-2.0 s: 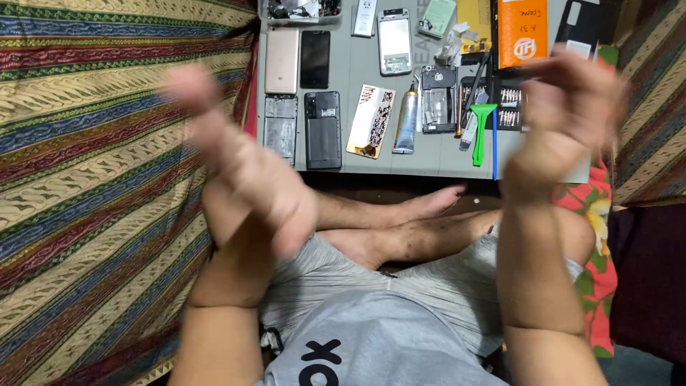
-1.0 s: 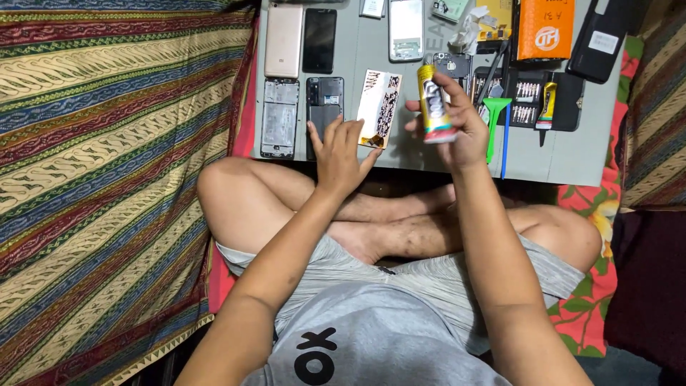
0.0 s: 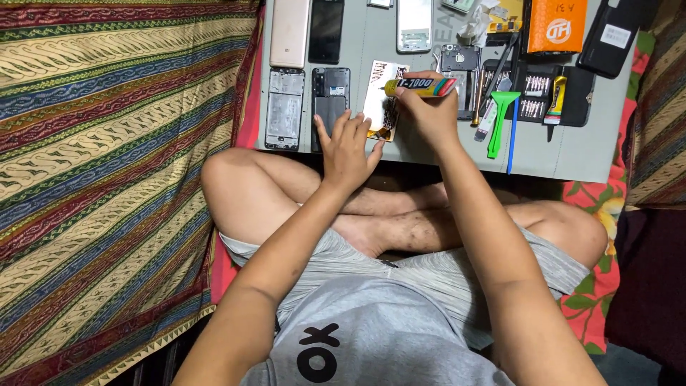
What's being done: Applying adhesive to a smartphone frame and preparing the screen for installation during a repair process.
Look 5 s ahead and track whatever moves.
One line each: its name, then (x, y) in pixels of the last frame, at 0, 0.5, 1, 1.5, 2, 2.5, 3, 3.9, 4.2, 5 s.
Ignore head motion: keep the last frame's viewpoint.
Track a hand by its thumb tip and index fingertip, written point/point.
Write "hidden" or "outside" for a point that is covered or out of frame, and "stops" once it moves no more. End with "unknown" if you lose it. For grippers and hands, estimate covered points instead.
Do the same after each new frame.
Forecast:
yellow T-7000 glue tube: (420, 87) (420, 85) (413, 84) (412, 87) (412, 86) (411, 90) (411, 87) (410, 89) (408, 93) (406, 98)
right hand: (398, 90)/(409, 79) (398, 84)/(410, 81) (390, 87)/(399, 78) (388, 90)/(395, 79) (389, 88)/(397, 78) (389, 91)/(396, 83) (391, 88)/(396, 81) (391, 89)/(396, 82) (390, 94)/(394, 88) (389, 99)/(393, 93)

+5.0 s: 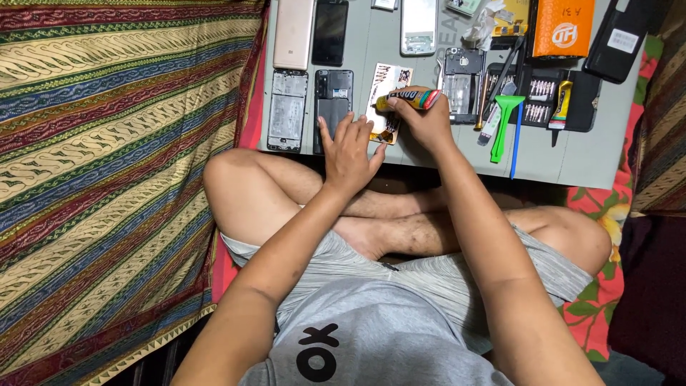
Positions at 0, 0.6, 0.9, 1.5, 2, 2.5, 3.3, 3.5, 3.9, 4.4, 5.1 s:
yellow T-7000 glue tube: (407, 101) (408, 103) (412, 100) (413, 103) (403, 118) (402, 117) (405, 114) (438, 97) (425, 104) (434, 103) (418, 83)
right hand: (390, 102)/(395, 96) (391, 106)/(395, 100) (392, 100)/(397, 96) (393, 102)/(398, 97) (387, 121)/(392, 114) (386, 120)/(390, 112) (392, 116)/(397, 111) (426, 88)/(428, 93) (409, 101)/(415, 97) (417, 94)/(426, 91) (405, 76)/(409, 78)

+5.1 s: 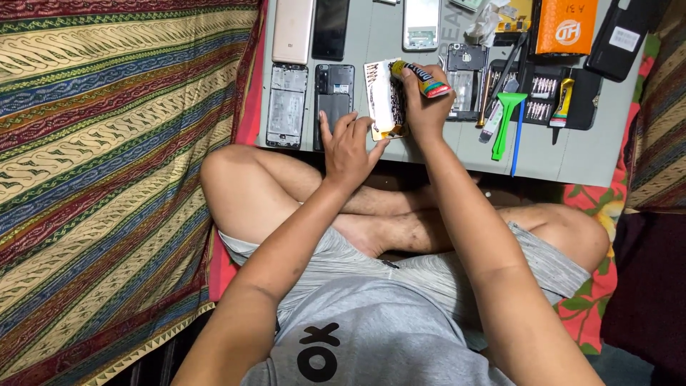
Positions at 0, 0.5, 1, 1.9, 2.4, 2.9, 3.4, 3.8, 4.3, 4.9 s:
yellow T-7000 glue tube: (420, 78) (414, 75) (417, 75) (416, 76) (418, 77) (412, 75) (416, 84) (412, 73) (416, 104) (417, 85)
right hand: (407, 71)/(411, 74) (398, 69)/(402, 70) (402, 67)/(406, 68) (400, 70)/(406, 68) (404, 70)/(409, 69) (396, 71)/(403, 72) (399, 78)/(406, 81) (396, 68)/(404, 71) (399, 97)/(406, 101) (402, 78)/(407, 76)

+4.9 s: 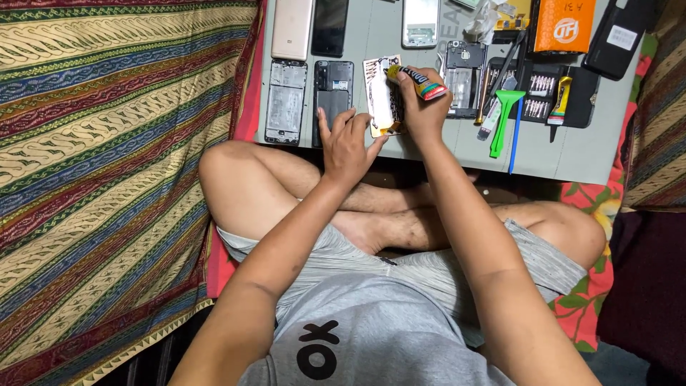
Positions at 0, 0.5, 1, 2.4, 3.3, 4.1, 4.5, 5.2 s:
yellow T-7000 glue tube: (417, 83) (420, 81) (415, 84) (415, 84) (415, 89) (416, 93) (419, 94) (417, 99)
right hand: (402, 76)/(407, 74) (405, 73)/(410, 73) (402, 77)/(406, 77) (399, 75)/(406, 80) (400, 78)/(405, 84) (401, 85)/(406, 92) stops

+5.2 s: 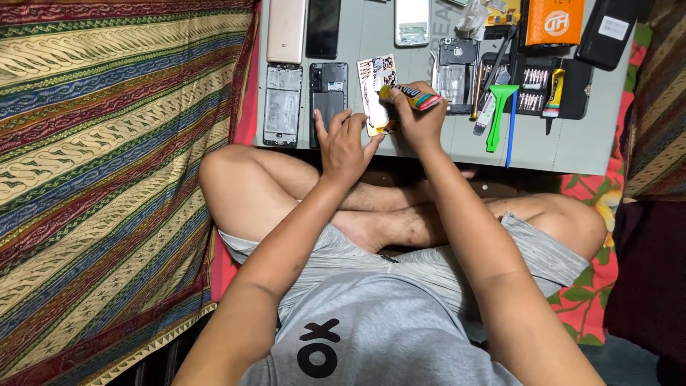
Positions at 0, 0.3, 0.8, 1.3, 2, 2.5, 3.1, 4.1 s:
right hand: (395, 89)/(400, 94) (399, 91)/(403, 97) (395, 95)/(400, 102) (398, 97)/(402, 104) (400, 99)/(405, 106) stops

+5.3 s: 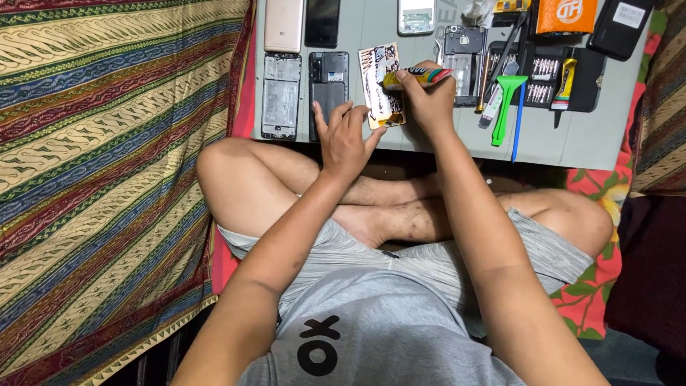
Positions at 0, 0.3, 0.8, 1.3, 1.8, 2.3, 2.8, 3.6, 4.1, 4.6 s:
yellow T-7000 glue tube: (417, 77) (416, 84) (415, 93) (421, 87) (416, 85) (414, 86) (418, 75) stops
right hand: (402, 74)/(407, 81) (404, 79)/(406, 88) (403, 90)/(408, 98) (409, 84)/(414, 88) (405, 86)/(407, 81) (400, 86)/(404, 75) (404, 75)/(408, 69) stops

